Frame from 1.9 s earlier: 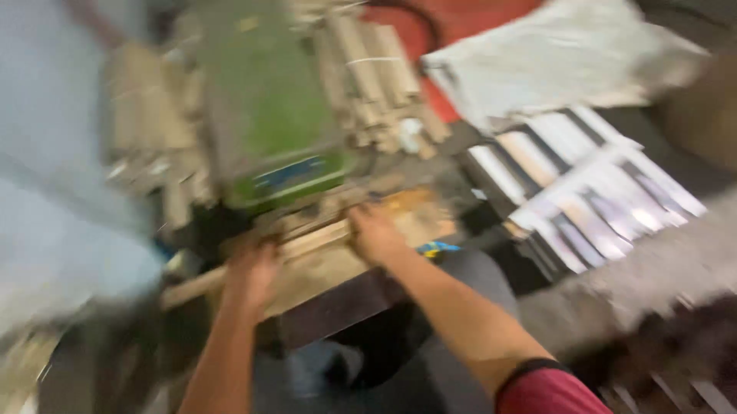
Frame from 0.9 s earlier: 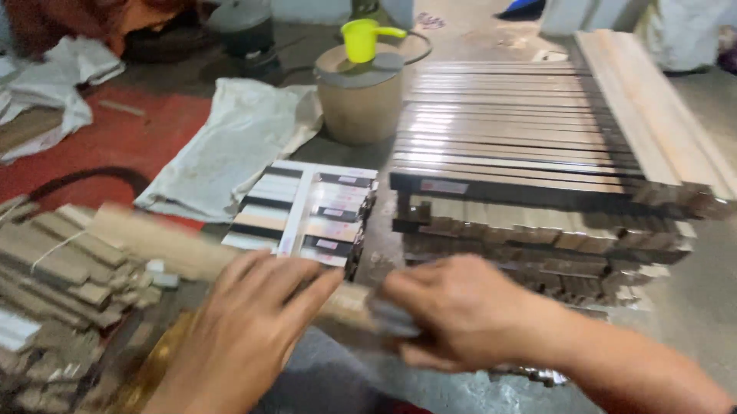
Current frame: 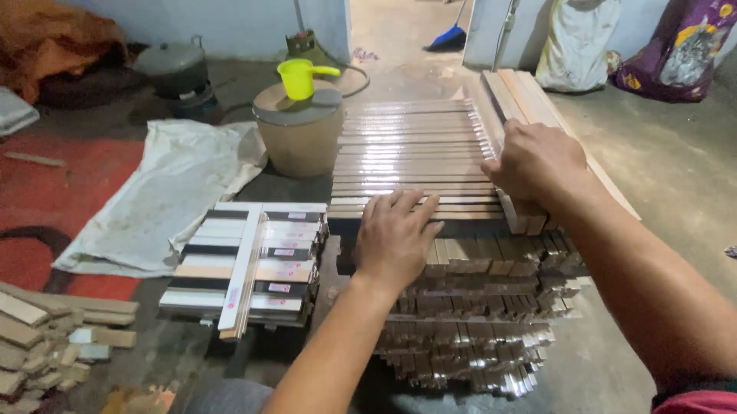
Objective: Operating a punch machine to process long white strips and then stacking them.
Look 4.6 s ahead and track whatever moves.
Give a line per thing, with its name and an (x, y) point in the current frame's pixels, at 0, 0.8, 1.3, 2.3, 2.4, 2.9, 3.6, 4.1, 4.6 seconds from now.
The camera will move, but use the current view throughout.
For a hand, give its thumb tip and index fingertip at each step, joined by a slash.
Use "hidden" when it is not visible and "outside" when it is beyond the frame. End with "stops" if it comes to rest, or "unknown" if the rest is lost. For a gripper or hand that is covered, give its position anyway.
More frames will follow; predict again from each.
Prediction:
long white strip with pink logo: (242, 267) (242, 267) (242, 267) (244, 256) (244, 258) (240, 255) (239, 270) (181, 346) outside
left hand: (441, 225)/(437, 198) (458, 216)/(440, 186) (464, 214)/(441, 183) (217, 320)/(208, 335) (224, 316)/(225, 331) (226, 316)/(225, 328) (218, 332)/(217, 333) outside outside
right hand: (487, 161)/(513, 146) (494, 151)/(515, 143) (500, 149)/(509, 139) (244, 308)/(252, 311) (240, 312)/(247, 313) (231, 312)/(235, 313) (230, 308)/(237, 323) (170, 411)/(175, 408) (123, 412)/(145, 379)

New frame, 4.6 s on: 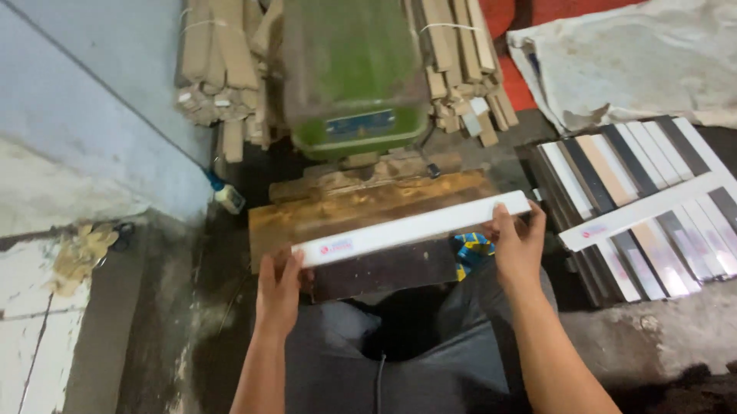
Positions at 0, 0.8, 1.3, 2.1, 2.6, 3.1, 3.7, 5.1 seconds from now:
long white strip with pink logo: (411, 228) (373, 189) (369, 186) stops
machine lever with black knobs: (432, 170) (432, 170) (432, 170) (432, 170) (432, 170) (432, 170) hidden (442, 146)
left hand: (301, 251)/(290, 250) (280, 206)/(281, 210) (273, 202)/(273, 202) (274, 202)/(270, 201) (355, 200)/(352, 187) stops
right hand: (497, 205)/(518, 200) (464, 175)/(472, 173) (466, 175)/(464, 174) (466, 175)/(464, 172) (466, 176)/(465, 173) (465, 168)/(464, 171) (406, 146)/(411, 162) (456, 172)/(437, 140)

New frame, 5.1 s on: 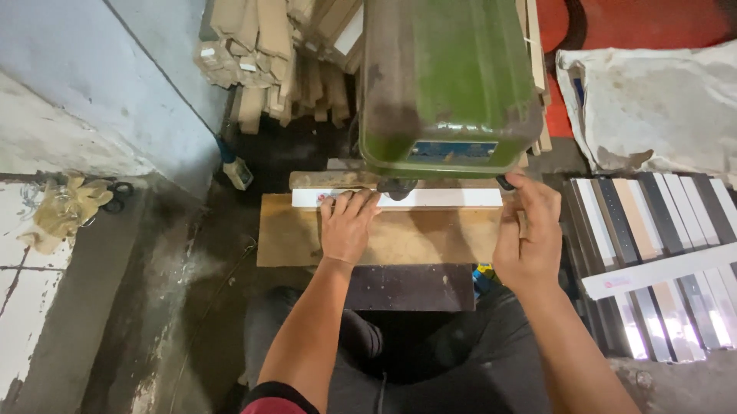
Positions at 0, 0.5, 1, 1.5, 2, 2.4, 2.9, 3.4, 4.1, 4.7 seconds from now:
long white strip with pink logo: (397, 199) (397, 198) (399, 197) (400, 198) (397, 199) (400, 197) (428, 201) (444, 199) stops
machine lever with black knobs: (506, 182) (504, 181) (543, 142) (540, 108) (481, 197) stops
left hand: (378, 208)/(376, 196) (378, 210)/(379, 199) (365, 208)/(380, 197) (363, 210)/(380, 197) (379, 211)/(379, 200) (319, 194)/(304, 193) (319, 205)/(321, 205) (337, 200)/(342, 201) (382, 215)/(376, 195) (382, 224)/(384, 200)
right hand: (517, 214)/(507, 177) (500, 202)/(507, 178) (536, 146)/(542, 129) (522, 93)/(516, 76) (496, 197)/(484, 199) (498, 204)/(494, 206) (528, 206)/(518, 214) (541, 206)/(541, 207) (519, 200)/(506, 195) (450, 113)/(442, 124)

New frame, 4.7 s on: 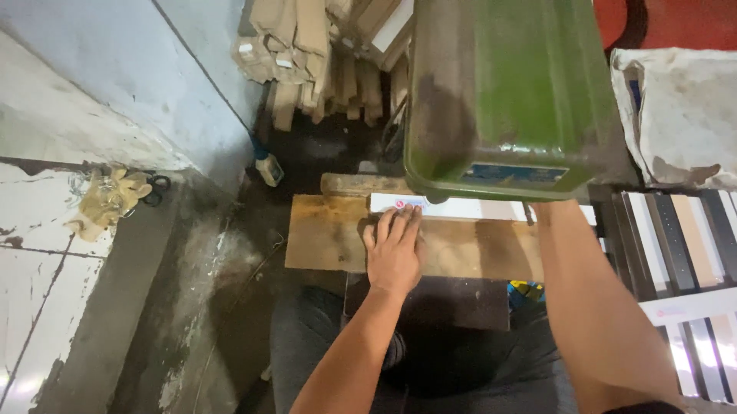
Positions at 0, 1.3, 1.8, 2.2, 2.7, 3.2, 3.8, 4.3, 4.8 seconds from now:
long white strip with pink logo: (481, 209) (489, 213) (489, 213) (486, 210) (485, 210) (483, 213) (496, 214) (529, 214) (528, 214)
machine lever with black knobs: (529, 212) (563, 199) (564, 199) (598, 170) (544, 216) (524, 210) stops
left hand: (416, 232)/(419, 208) (424, 234)/(427, 208) (423, 235)/(428, 209) (425, 238)/(426, 209) (423, 240)/(426, 209) (421, 235)/(427, 210) (385, 214)/(386, 210) (416, 205)/(418, 206) (418, 207)/(418, 211)
right hand: (500, 120)/(489, 131) (568, 231)/(574, 196) (566, 220)/(576, 195) (597, 181)/(603, 159) (606, 92)/(587, 83) (555, 223)/(538, 216) (609, 224)/(604, 225) (636, 229)/(641, 230) (609, 217)/(640, 202)

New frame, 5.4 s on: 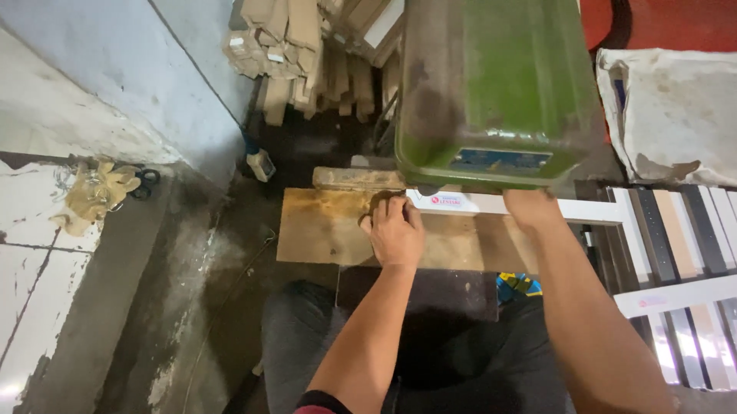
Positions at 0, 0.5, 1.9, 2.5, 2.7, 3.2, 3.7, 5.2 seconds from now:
long white strip with pink logo: (514, 206) (511, 203) (520, 207) (518, 208) (518, 207) (518, 207) (516, 211) (375, 198)
machine lever with black knobs: (520, 203) (530, 202) (547, 190) (600, 113) (541, 198) (513, 204) stops
right hand: (498, 187)/(492, 193) (540, 127)/(528, 103) (546, 208)/(553, 187) (576, 111)/(583, 101) (578, 74)/(557, 76) (577, 207)/(553, 210) (630, 231)/(627, 227) (497, 212)/(491, 211)

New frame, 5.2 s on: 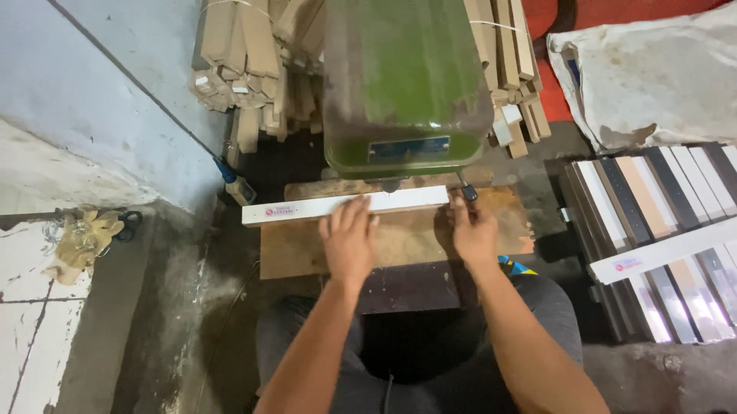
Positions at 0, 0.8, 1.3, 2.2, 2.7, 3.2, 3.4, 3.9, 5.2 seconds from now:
long white strip with pink logo: (344, 205) (345, 201) (345, 204) (345, 203) (345, 204) (347, 203) (346, 204) (346, 204) (305, 210)
machine lever with black knobs: (469, 191) (469, 189) (458, 192) (483, 169) (495, 145) (468, 192) (470, 191) stops
left hand: (378, 217)/(370, 200) (375, 221)/(374, 197) (378, 226)/(375, 201) (378, 225)/(379, 200) (381, 224)/(380, 201) (381, 226)/(380, 202) (381, 220)/(381, 203) (377, 220)/(379, 202) (259, 206)/(236, 205)
right hand: (460, 200)/(456, 200) (445, 136)/(436, 137) (472, 86)/(475, 56) (490, 191)/(489, 165) (492, 151)/(493, 139) (503, 71)/(487, 66) (471, 91)/(468, 96) (482, 198)/(474, 193) (402, 206)/(404, 205)

